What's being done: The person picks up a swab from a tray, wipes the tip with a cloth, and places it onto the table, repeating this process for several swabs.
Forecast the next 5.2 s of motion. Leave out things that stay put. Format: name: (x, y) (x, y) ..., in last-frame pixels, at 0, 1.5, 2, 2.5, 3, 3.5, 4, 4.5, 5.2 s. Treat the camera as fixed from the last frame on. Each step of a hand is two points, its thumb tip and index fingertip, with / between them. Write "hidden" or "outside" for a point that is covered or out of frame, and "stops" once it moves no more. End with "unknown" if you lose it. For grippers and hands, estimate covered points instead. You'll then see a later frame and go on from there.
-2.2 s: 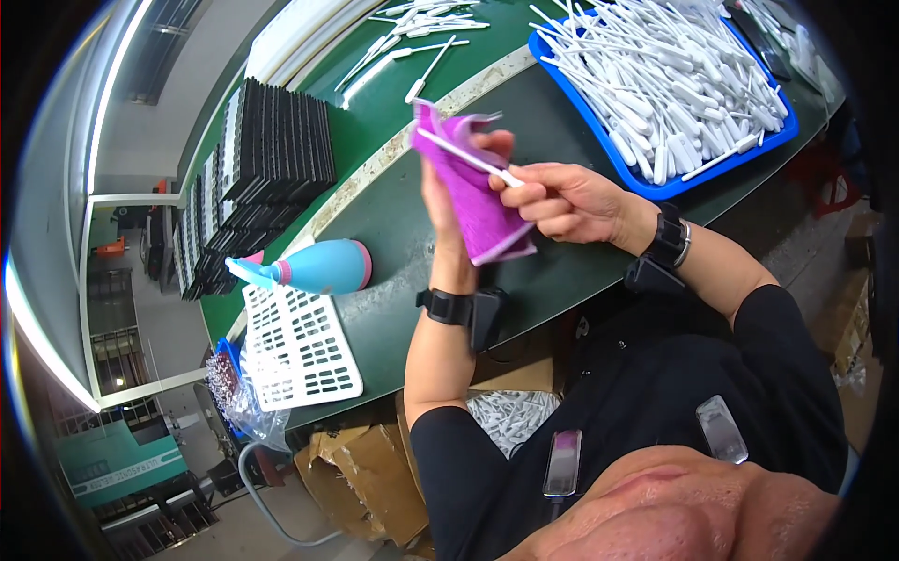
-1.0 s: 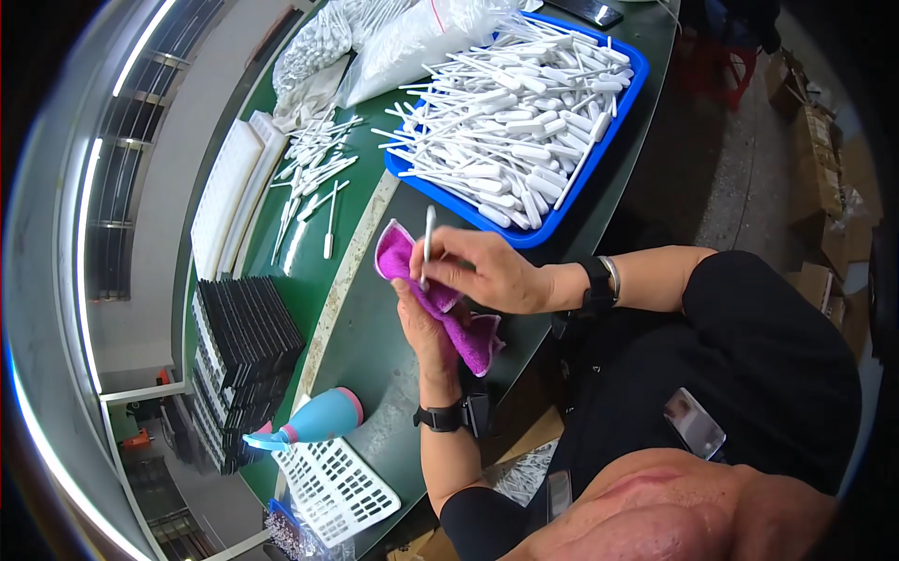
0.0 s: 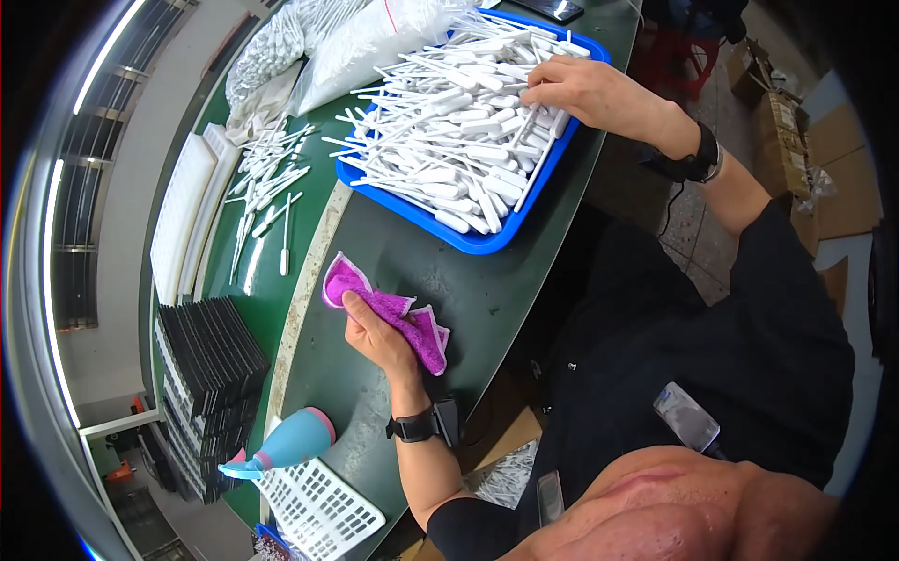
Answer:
purple cloth: (393, 311) (381, 312) (378, 321) (374, 317) (375, 318) (376, 318) (380, 309) stops
white swab: (285, 236) (274, 310) (327, 270) (333, 265) (333, 273) (344, 282) hidden hidden hidden
small heap of white swabs: (267, 168) (267, 168) (267, 168) (267, 168) (267, 168) (267, 168) (267, 168) (267, 168) (277, 206)
left hand: (345, 297)/(390, 310) (319, 302)/(364, 295) (314, 312)/(356, 294) (316, 308)/(361, 300) (319, 307)/(361, 301) (315, 312)/(361, 305) (323, 305)/(371, 302) (333, 296)/(375, 295) (343, 289)/(384, 292)
right hand: (550, 97)/(531, 92) (305, 262)/(321, 269) (365, 279)/(362, 288) (368, 267)/(362, 277) (369, 274)/(365, 282) (385, 277)/(380, 297) outside (245, 167)/(250, 151) (295, 198)/(279, 187)

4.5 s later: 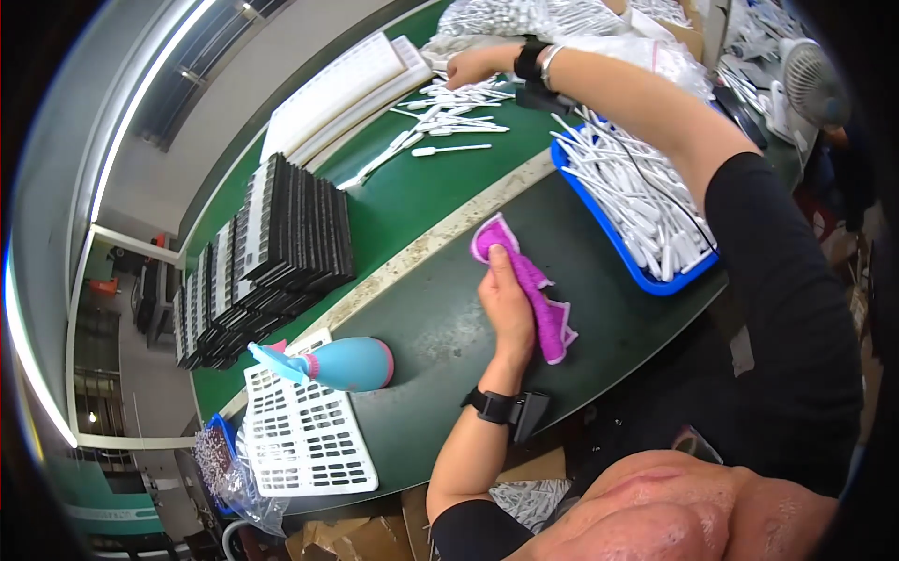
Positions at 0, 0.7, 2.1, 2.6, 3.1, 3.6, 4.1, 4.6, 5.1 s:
purple cloth: (528, 285) (534, 283) (525, 329) (522, 291) (525, 291) (524, 287) (535, 294) (530, 285) (542, 281)
white swab: hidden hidden (334, 313) (550, 240) (546, 242) (572, 263) outside hidden hidden
small heap of white swabs: (452, 109) (448, 142) (464, 169) stops
left hand: (495, 251)/(531, 274) (511, 250)/(541, 276) (477, 254)/(501, 265) (478, 245)/(519, 270) (484, 248)/(521, 273) (485, 244)/(518, 268) (496, 251)/(531, 280) (504, 247)/(535, 273) (520, 246)/(547, 272)
right hand: (445, 89)/(452, 79) (471, 146)/(456, 128) (388, 340)/(389, 356) (570, 266)/(552, 274) (567, 269)/(552, 278) (603, 262)/(583, 279) outside (455, 83)/(459, 89) (412, 152)/(421, 143)

